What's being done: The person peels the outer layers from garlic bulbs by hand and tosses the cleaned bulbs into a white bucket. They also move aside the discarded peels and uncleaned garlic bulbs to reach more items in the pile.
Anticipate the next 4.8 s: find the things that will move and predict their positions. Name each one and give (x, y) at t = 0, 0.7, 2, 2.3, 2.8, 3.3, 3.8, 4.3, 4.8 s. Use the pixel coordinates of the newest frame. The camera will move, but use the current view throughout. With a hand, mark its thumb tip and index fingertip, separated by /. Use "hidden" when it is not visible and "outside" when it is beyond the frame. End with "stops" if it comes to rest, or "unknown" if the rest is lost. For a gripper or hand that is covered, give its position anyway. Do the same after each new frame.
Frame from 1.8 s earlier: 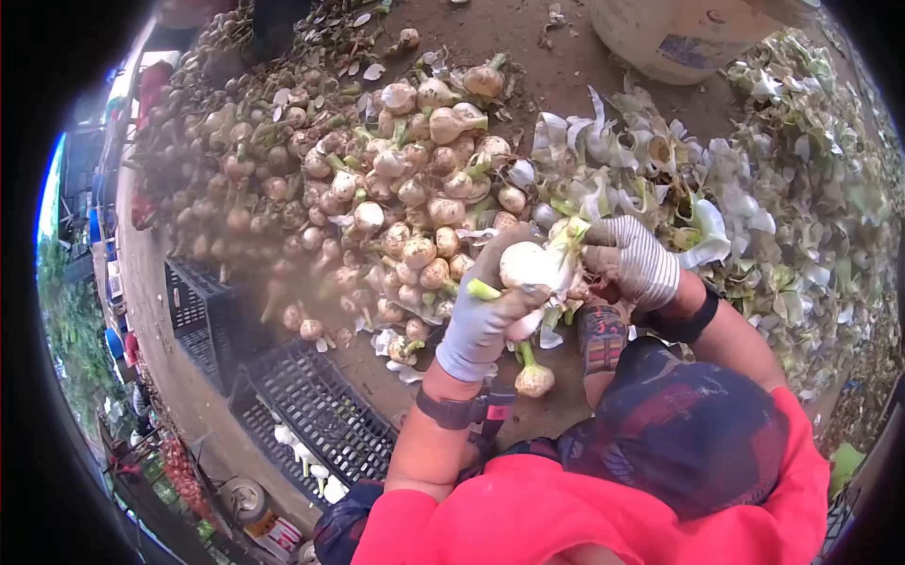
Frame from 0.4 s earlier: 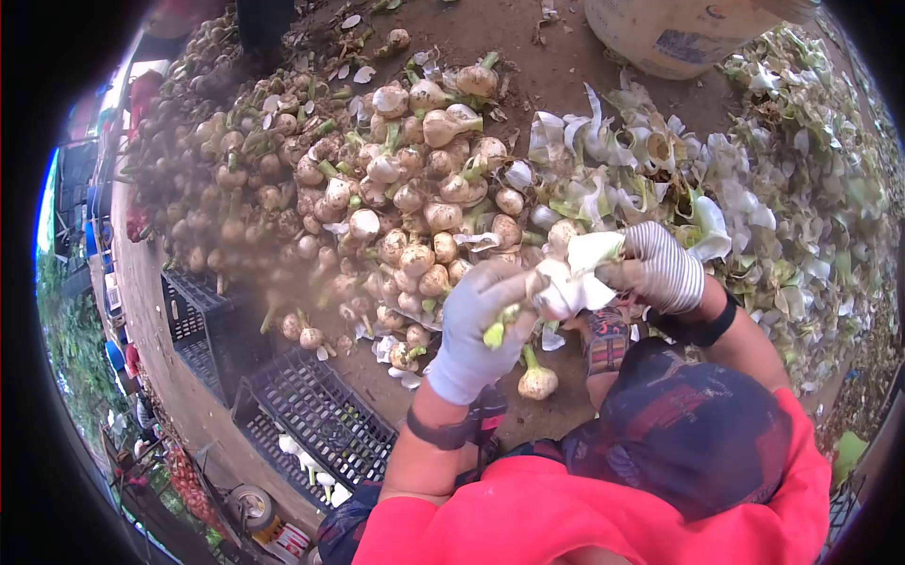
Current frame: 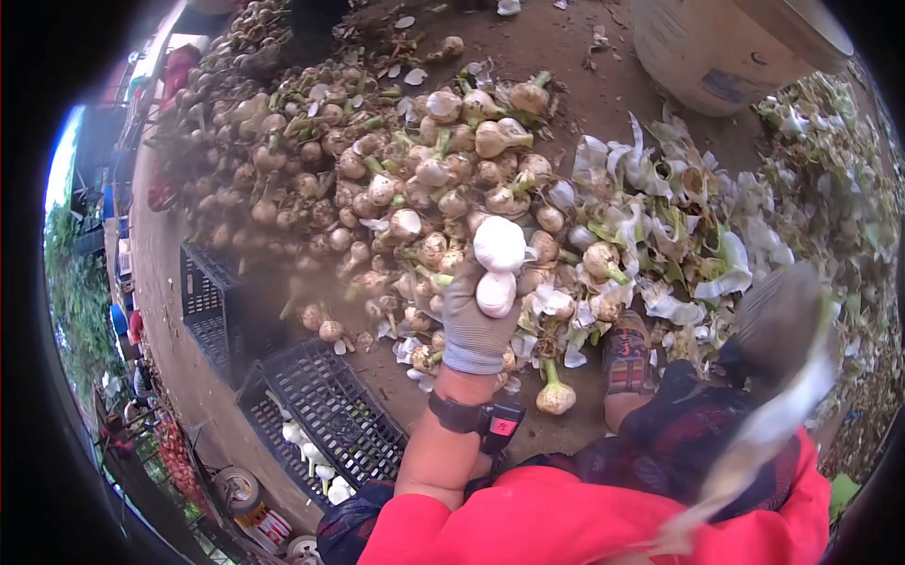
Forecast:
garlic bulb with green stem: (499, 244) (271, 388) hidden hidden hidden hidden hidden hidden hidden
small peeled garlic bulb: (495, 294) (275, 421) hidden hidden hidden hidden hidden hidden hidden
garlic bulb with green stem: (601, 260) (604, 259) (602, 266) (580, 284) (587, 292) (586, 309) (591, 310) (588, 307) (587, 269)
left hand: (464, 253)/(491, 238) (262, 394)/(270, 385) (608, 291)/(590, 234) (582, 310)/(572, 255) (594, 322)/(582, 260) (584, 329)/(588, 276) (594, 332)/(592, 278) (579, 307)/(585, 270) (596, 297)/(566, 239)
right hand: (741, 346)/(744, 315) (625, 289)/(610, 264) (615, 241)/(607, 241) (603, 261)/(593, 264) (626, 279)/(605, 277) (621, 301)/(605, 294) (620, 290)/(597, 268) (620, 290)/(606, 291) (626, 304)/(605, 289)

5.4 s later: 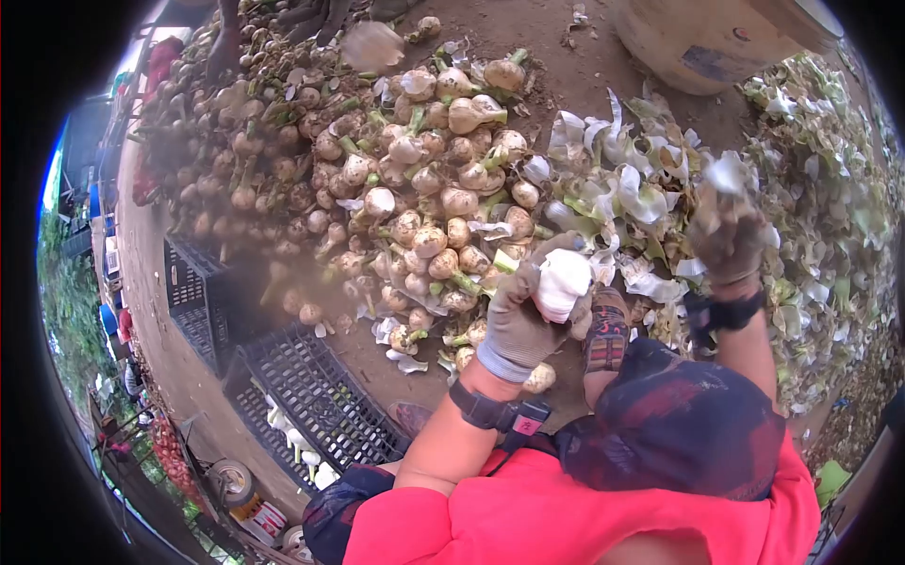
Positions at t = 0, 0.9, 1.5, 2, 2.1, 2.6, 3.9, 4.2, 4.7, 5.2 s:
garlic bulb with green stem: (563, 281) (502, 282) (500, 285) (342, 336) (385, 297) hidden hidden hidden hidden hidden
small garlic bulb: hidden hidden hidden hidden hidden hidden (534, 206) (535, 221) (528, 238) (541, 199)
left hand: (521, 269)/(570, 240) (475, 252)/(516, 210) (466, 256)/(487, 238) (305, 319)/(315, 287) (324, 296)/(341, 270) (279, 414)/(264, 403) (556, 232)/(515, 169) (543, 247)/(518, 179) (533, 251)/(541, 200) (549, 231)/(535, 181)
right hand: (710, 215)/(687, 205) (641, 257)/(626, 226) (562, 328)/(552, 308) (430, 355)/(395, 288) (427, 341)/(413, 301) (581, 266)/(566, 232) (560, 175)/(538, 174) (553, 196)/(536, 200) (573, 252)/(542, 219) (575, 219)/(562, 239)

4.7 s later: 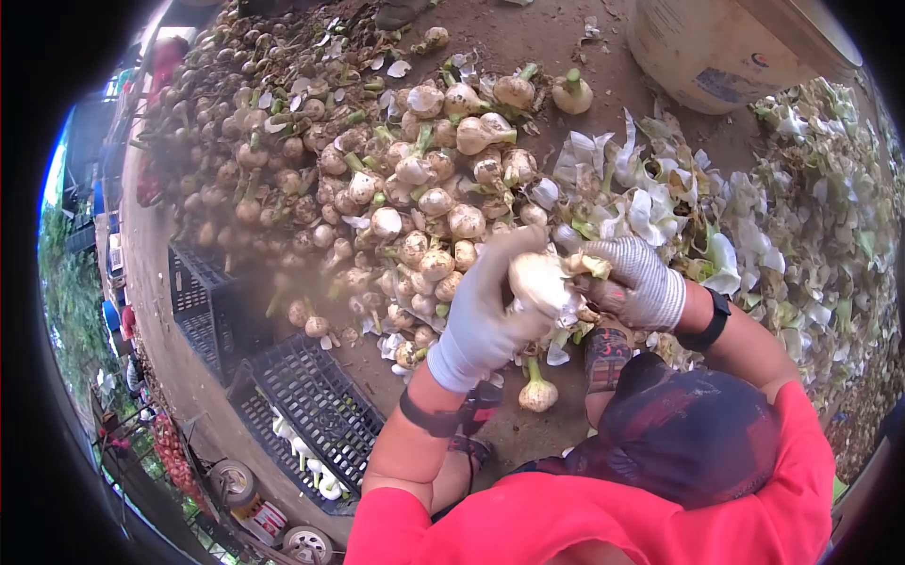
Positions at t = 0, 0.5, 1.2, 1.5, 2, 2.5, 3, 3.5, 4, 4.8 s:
small garlic bulb: (537, 280) (551, 239) (570, 248) (576, 251) (484, 262) (551, 277) (552, 253) (556, 259) (558, 248) (562, 242)
left hand: (542, 298)/(552, 243) (558, 276)/(545, 216) (553, 237)/(581, 233) (559, 245)/(587, 241) (460, 249)/(486, 202) (531, 248)/(551, 238) (542, 243)/(567, 236) (539, 254)/(550, 241) (531, 247)/(560, 235) (536, 221)/(559, 204)
right hand: (581, 291)/(552, 258) (584, 260)/(571, 280) (604, 274)/(601, 220) (605, 272)/(594, 255) (637, 380)/(634, 373) (586, 290)/(584, 277) (589, 282)/(592, 240) (583, 274)/(585, 259) (588, 275)/(595, 255) (642, 252)/(640, 228)

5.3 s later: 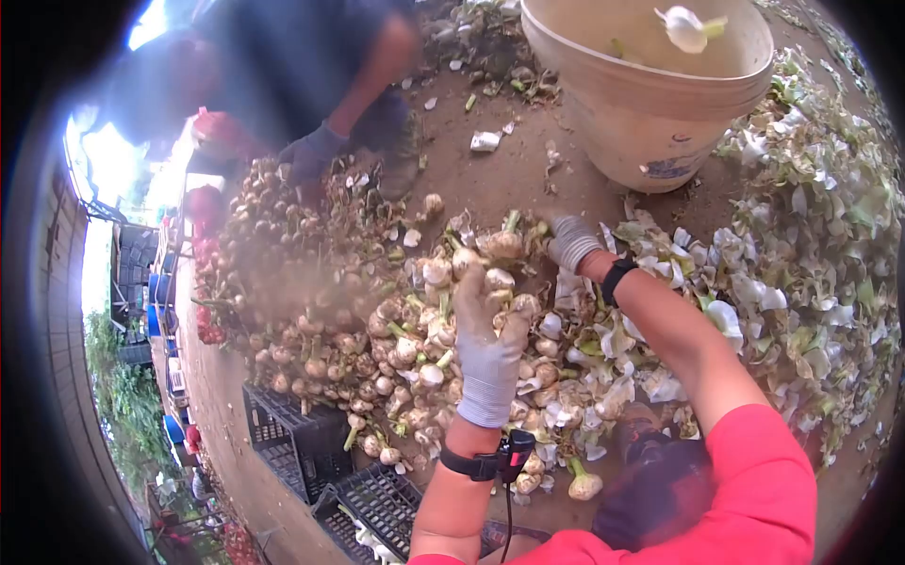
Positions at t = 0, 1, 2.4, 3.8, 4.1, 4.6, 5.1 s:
large garlic bulb with green stem: (543, 237) (528, 400) (581, 421) (536, 385) (544, 414) (539, 406) (495, 420)
left hand: (522, 310)/(475, 263) (524, 396)/(530, 368) (570, 423)/(566, 418) (496, 395)/(522, 382) (494, 408)/(513, 401) (496, 405)/(512, 399) (453, 417)/(468, 405)
right hand: (542, 245)/(537, 216) (569, 388)/(558, 390) (590, 369)/(577, 355) (561, 387)/(560, 374) (617, 335)/(606, 319) (614, 339)/(589, 326) (545, 477)/(539, 471)

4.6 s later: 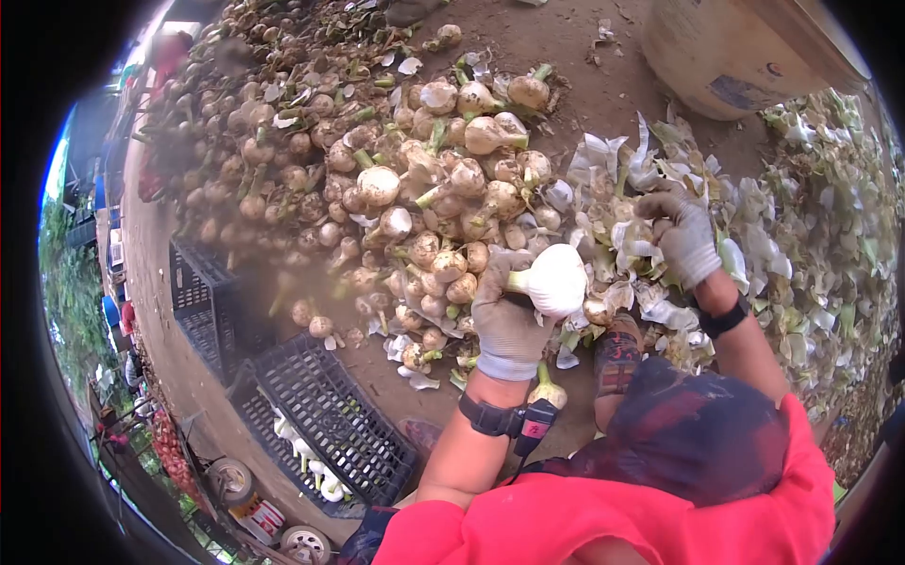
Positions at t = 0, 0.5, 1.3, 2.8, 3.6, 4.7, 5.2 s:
large garlic bulb with green stem: (556, 280) (486, 289) hidden hidden hidden hidden hidden
garlic bulb with green stem: hidden hidden (484, 233) (558, 308) (578, 291) (571, 306) (583, 300)
left hand: (497, 267)/(523, 263) (430, 275)/(453, 262) (458, 224)/(490, 203) (488, 271)/(543, 267) (562, 291)/(565, 264) (540, 270)/(580, 263) (553, 278)/(563, 258)
right hand: (654, 227)/(633, 200) (558, 380)/(549, 370) (530, 247)/(511, 167) (643, 312)/(636, 306) (613, 294)/(604, 247) (603, 327)/(591, 316) (604, 320)/(601, 262)

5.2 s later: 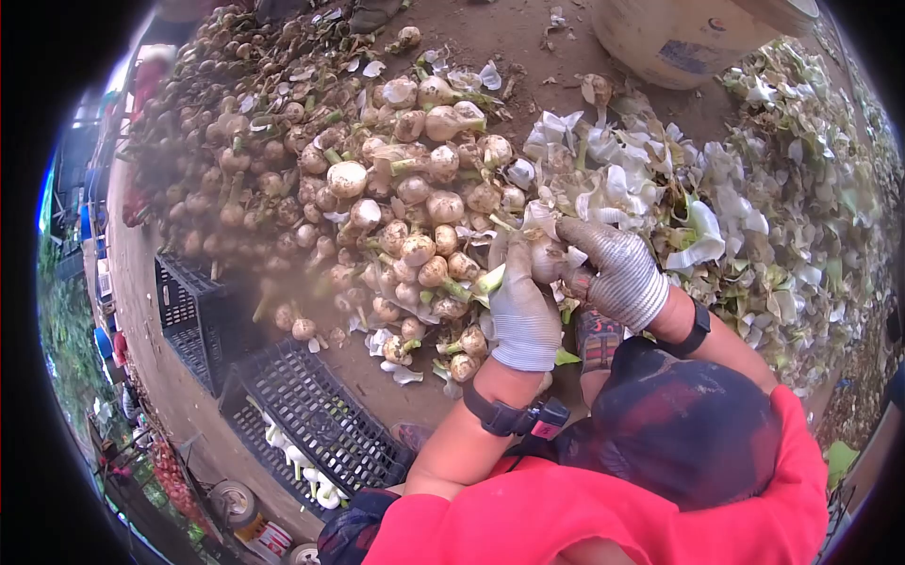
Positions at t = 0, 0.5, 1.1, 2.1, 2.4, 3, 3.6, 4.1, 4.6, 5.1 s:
garlic bulb with green stem: (546, 260) (559, 282) (534, 310) hidden hidden hidden hidden hidden hidden hidden
garlic bulb with short stem: (597, 89) (597, 89) (597, 89) (599, 80) (486, 235) (513, 279) (504, 289) (505, 245) (488, 283) (499, 286)
left hand: (512, 240)/(523, 223) (528, 266)/(527, 239) (519, 271)/(541, 253) (266, 424)/(250, 426) (447, 232)/(486, 222) (527, 302)/(515, 233) (502, 305)/(534, 244) (498, 287)/(498, 236) (459, 259)/(497, 236) (470, 253)/(490, 247)
right hand: (569, 277)/(558, 218) (575, 239)/(567, 222) (561, 317)/(542, 293) (600, 104)/(576, 77) (534, 233)/(476, 183) (533, 254)/(540, 267) (558, 277)/(541, 273) (553, 258)/(526, 266) (681, 190)/(687, 166) (584, 255)/(563, 244)

